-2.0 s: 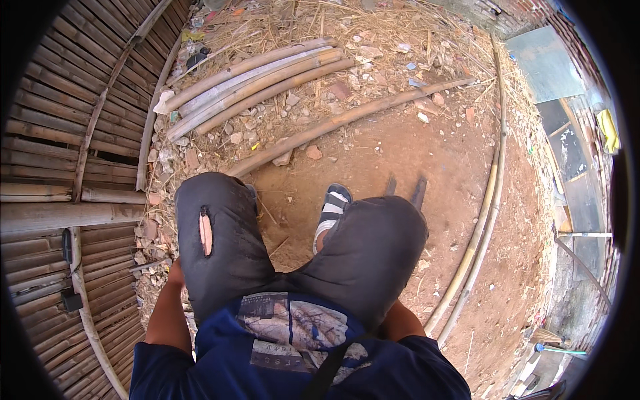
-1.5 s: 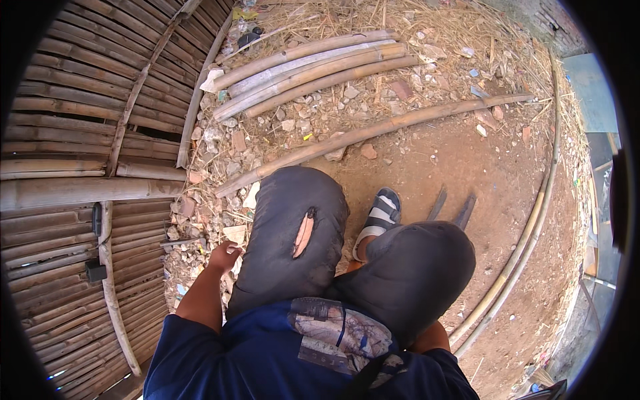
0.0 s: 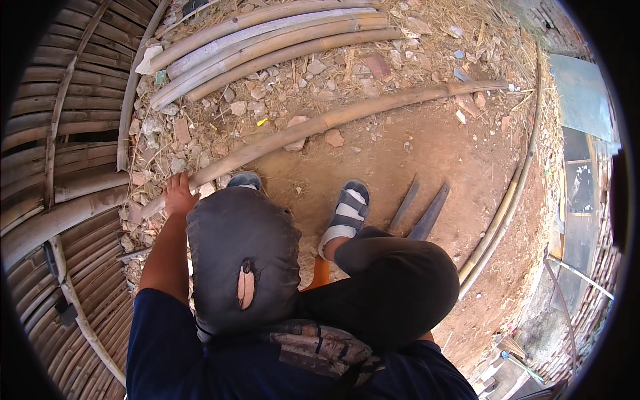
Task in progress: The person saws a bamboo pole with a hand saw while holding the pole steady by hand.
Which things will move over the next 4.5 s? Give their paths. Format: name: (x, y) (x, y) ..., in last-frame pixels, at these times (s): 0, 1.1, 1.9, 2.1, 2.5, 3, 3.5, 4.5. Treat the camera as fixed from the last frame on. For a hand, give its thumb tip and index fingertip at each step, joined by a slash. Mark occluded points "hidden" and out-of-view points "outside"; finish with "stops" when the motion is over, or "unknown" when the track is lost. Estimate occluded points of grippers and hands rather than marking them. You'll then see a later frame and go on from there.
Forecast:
hand saw with orange handle: (425, 222) (425, 222) (425, 222) (425, 222) (425, 222) (444, 220) (455, 266) (457, 324)
long tan bamboo pole: (320, 123) (332, 118) (332, 118) (332, 118) (332, 118) (316, 126) (295, 131) (292, 134)
left hand: (195, 194)/(186, 171) (179, 213)/(162, 199) (161, 247)/(152, 237) (190, 254)/(175, 242) (195, 230)/(183, 219) (212, 178)/(203, 164) (196, 183)/(191, 170) (202, 182)/(194, 171)
right hand: (328, 242)/(332, 232) (323, 237)/(327, 225) (374, 279)/(382, 271) (381, 281)/(389, 274) (379, 286)/(387, 278) (418, 301)/(423, 287) (470, 293)/(471, 289) (460, 398)/(487, 372)

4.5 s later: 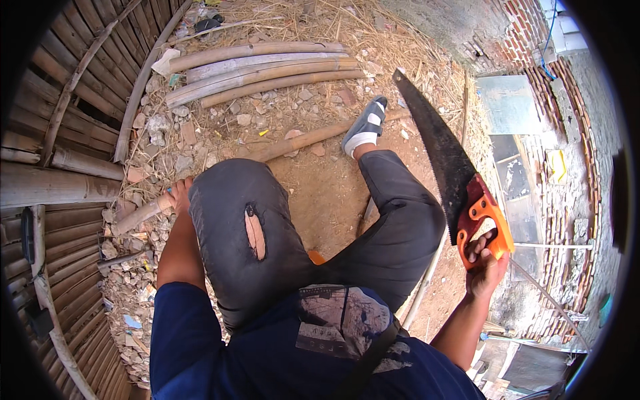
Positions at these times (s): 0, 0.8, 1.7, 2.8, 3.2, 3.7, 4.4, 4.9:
hand saw with orange handle: (455, 180) (337, 163) (330, 167) (351, 169) (347, 167) (356, 170) (358, 163) (356, 159)
long tan bamboo pole: (285, 146) (261, 156) (275, 148) (266, 155) (250, 157) (265, 152) (278, 147) (275, 148)
left hand: (201, 186)/(192, 176) (203, 189)/(186, 180) (204, 185)/(190, 178) (233, 172)/(226, 161) (210, 188)/(203, 174) (193, 189)/(185, 175) (197, 186)/(190, 175) (199, 187)/(191, 176)
right hand: (484, 249)/(487, 231) (367, 217)/(365, 204) (348, 228)/(349, 220) (394, 220)/(395, 213) (399, 226)/(400, 218) (386, 222)/(388, 215) (370, 228)/(373, 224) (376, 226)/(376, 219)

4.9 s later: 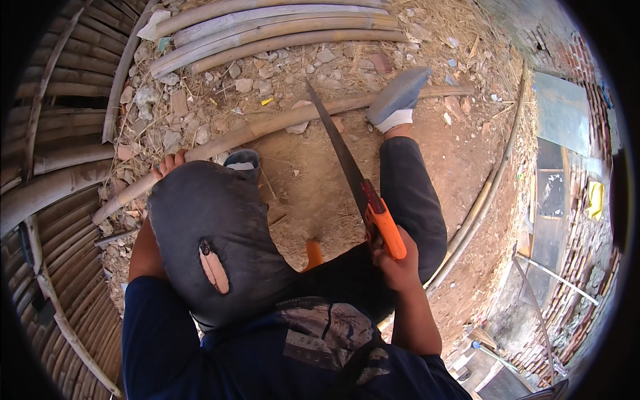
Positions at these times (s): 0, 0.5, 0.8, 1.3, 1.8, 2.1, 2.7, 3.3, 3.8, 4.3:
long tan bamboo pole: (280, 120) (279, 121) (281, 120) (286, 118) (285, 119) (283, 119) (280, 119) (261, 128) (263, 128) (266, 126)
right hand: (377, 253)/(380, 244) (377, 245)/(379, 239) (383, 254)/(387, 251) (374, 252)/(376, 245) (377, 250)/(381, 249) (382, 249)/(385, 247) (390, 248)/(393, 247) (402, 245)/(403, 242) (390, 250)/(391, 246) (378, 248)/(380, 245)

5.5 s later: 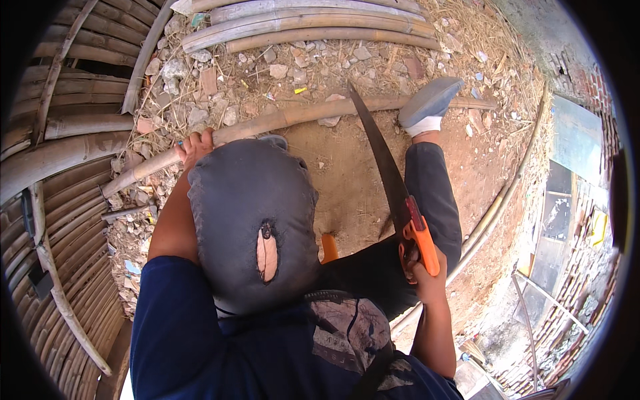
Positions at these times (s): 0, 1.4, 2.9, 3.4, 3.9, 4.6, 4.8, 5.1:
hand saw with orange handle: (395, 187) (394, 186) (382, 162) (376, 158) (374, 154) (391, 185) (384, 171) (392, 187)
right hand: (412, 261)/(413, 259) (411, 259)/(412, 257) (397, 225)/(399, 225) (391, 228)/(394, 226) (388, 219)/(390, 219) (407, 255)/(411, 256) (398, 237)/(401, 239) (409, 257)/(410, 256)

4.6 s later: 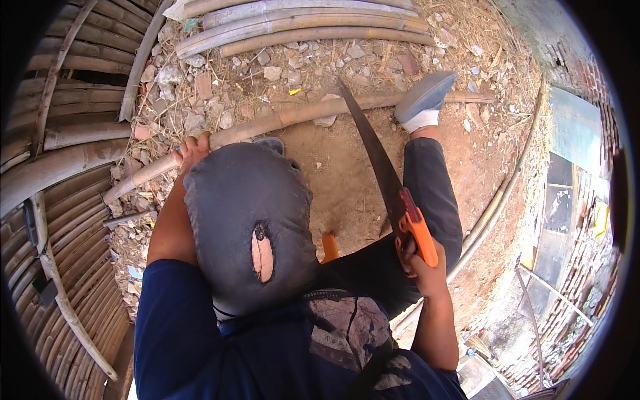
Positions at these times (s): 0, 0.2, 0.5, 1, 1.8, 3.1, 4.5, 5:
hand saw with orange handle: (391, 184) (385, 171) (393, 186) (386, 157) (395, 198) (392, 189) (392, 189) (397, 181)
left hand: (216, 151)/(206, 131) (219, 151)/(210, 130) (216, 152)/(207, 131) (221, 152)/(210, 130) (222, 150)/(209, 130) (224, 147)/(209, 131) stops
right hand: (408, 255)/(412, 255) (399, 237)/(402, 238) (410, 257)/(411, 255) (404, 224)/(408, 221) (413, 276)/(416, 267) (412, 265)/(414, 258) (412, 266)/(414, 259) (415, 258)/(418, 251)

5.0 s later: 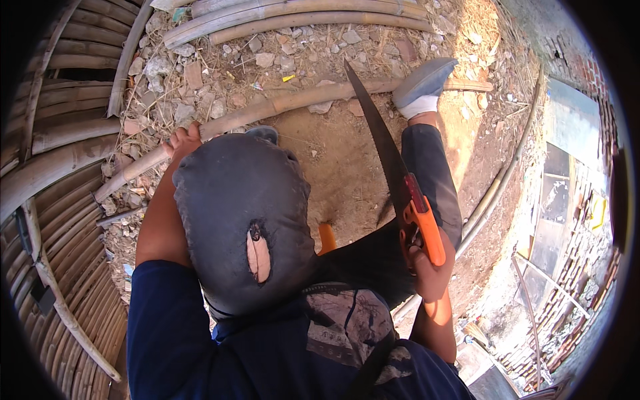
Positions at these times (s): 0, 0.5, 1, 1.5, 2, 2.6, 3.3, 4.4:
hand saw with orange handle: (396, 170) (391, 174) (383, 166) (379, 158) (377, 153) (384, 168) (367, 133) (386, 173)
right hand: (416, 250)/(419, 243) (414, 252)/(416, 245) (405, 242)/(405, 234) (394, 231)/(396, 229) (396, 225)/(393, 219) (404, 241)/(404, 236) (379, 192)/(379, 189) (402, 244)/(403, 238)

